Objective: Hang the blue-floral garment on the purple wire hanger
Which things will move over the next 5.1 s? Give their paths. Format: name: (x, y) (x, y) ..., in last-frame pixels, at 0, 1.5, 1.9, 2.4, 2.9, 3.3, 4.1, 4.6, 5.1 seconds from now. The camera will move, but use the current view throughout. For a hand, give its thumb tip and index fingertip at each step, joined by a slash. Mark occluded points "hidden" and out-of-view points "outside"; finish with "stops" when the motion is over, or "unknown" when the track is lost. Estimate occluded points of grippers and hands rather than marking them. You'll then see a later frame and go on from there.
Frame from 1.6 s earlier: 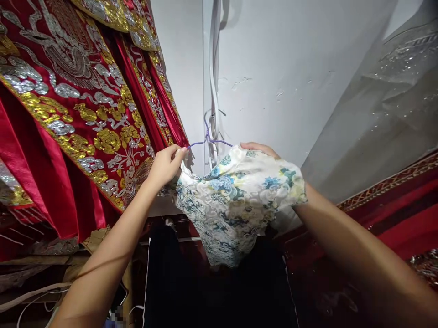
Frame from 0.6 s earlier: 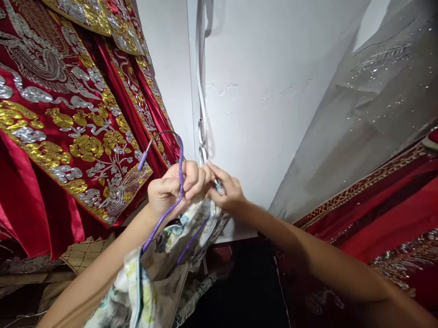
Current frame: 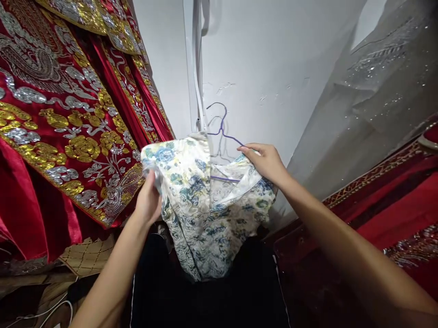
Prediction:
blue-floral garment: (207, 211) (216, 202) (215, 208) (213, 209) (196, 208) (208, 229) (197, 265) (190, 231) (198, 225)
purple wire hanger: (222, 150) (191, 167) stops
left hand: (154, 169)/(167, 165) (216, 245)/(217, 251) (225, 240)/(224, 248) (216, 168)/(218, 166) unknown
right hand: (242, 149)/(238, 152) (218, 223)/(221, 241) (219, 153)/(220, 167) (217, 167)/(216, 179) (211, 230)/(210, 244) (220, 252)/(224, 265) (197, 253)/(196, 247) (210, 182)/(202, 176) (227, 181)/(223, 183)

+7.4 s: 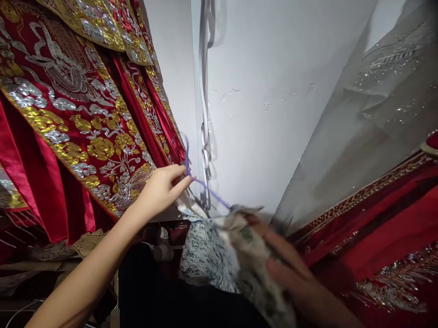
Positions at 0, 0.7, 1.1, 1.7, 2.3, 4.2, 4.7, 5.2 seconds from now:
blue-floral garment: (229, 260) (170, 252) (185, 202) (202, 209) (194, 213) (210, 220) (205, 253) (203, 244)
purple wire hanger: (198, 187) hidden (194, 144) (191, 166) stops
left hand: (193, 178)/(188, 180) (178, 184)/(191, 187) unknown
right hand: (268, 258)/(239, 220) (206, 201)/(202, 171) (227, 162)/(228, 140) (209, 214)/(204, 207) (210, 235)/(210, 251) (213, 244)/(218, 263) (207, 234)/(203, 232) (215, 204)/(216, 208)

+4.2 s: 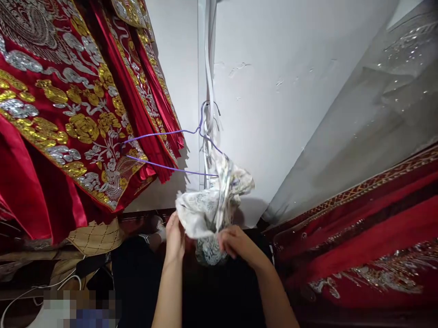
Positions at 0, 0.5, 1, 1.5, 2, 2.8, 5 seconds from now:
blue-floral garment: (212, 210) (211, 245) (207, 235) (208, 241) (207, 206) (209, 204) (199, 197)
purple wire hanger: (188, 150) (188, 150) (188, 150) (188, 150) (188, 150) (188, 150) (233, 135)
left hand: (182, 209)/(182, 209) (223, 237)/(230, 229) (179, 270)/(172, 265) (196, 241)/(185, 204) (188, 198)/(168, 173) (169, 180)/(167, 181) unknown
right hand: (216, 233)/(222, 253) (211, 225)/(206, 222) (221, 194)/(222, 199) (233, 216)/(218, 227) (222, 156)/(215, 157) (231, 166)/(243, 175) (248, 168)/(259, 137)

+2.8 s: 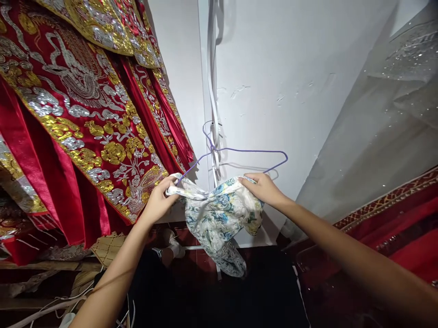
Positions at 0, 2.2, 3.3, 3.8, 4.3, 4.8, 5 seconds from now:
blue-floral garment: (219, 217) (210, 210) (213, 214) (227, 202) (224, 203) (223, 209) (227, 208)
purple wire hanger: (226, 162) (238, 150) (225, 163) stops
right hand: (239, 178)/(252, 187) (256, 180)/(263, 150) (230, 238)/(235, 253) (225, 240)/(226, 256) (229, 244)/(233, 256) (265, 185)/(263, 189) (246, 198)/(244, 199)

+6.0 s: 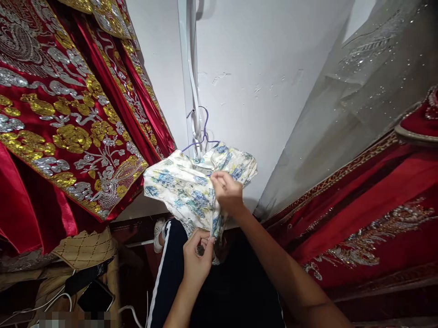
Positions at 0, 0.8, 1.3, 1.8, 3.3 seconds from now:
blue-floral garment: (202, 193) (207, 201) (206, 195) (199, 189) (193, 215)
left hand: (213, 239)/(213, 242) (215, 159)/(216, 159) (214, 159)/(215, 163) (129, 179)/(133, 178) (159, 228)/(156, 237)
right hand: (213, 180)/(211, 180) (225, 155)/(224, 159) (217, 159)/(215, 168) (204, 211)/(208, 223) (212, 174)/(208, 175)

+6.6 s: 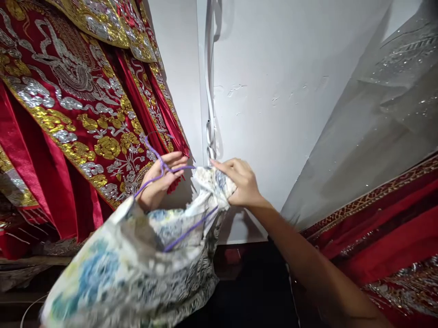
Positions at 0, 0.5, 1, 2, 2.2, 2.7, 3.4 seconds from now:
blue-floral garment: (154, 260) (205, 210) (202, 211) (214, 197) (212, 196) (212, 202) (217, 200)
purple wire hanger: (171, 187) (209, 164) (208, 160) stops
left hand: (179, 179)/(183, 162) (186, 233)/(185, 227) (182, 252)/(182, 246) (205, 234)/(201, 224) (212, 239)/(211, 230) (209, 244)/(212, 242) (212, 190)/(213, 180)
right hand: (213, 188)/(212, 161) (245, 185)/(251, 160) (207, 220)/(207, 234) (217, 204)/(217, 215) (217, 222)/(217, 233) (206, 213)/(209, 227) (219, 165)/(220, 179)

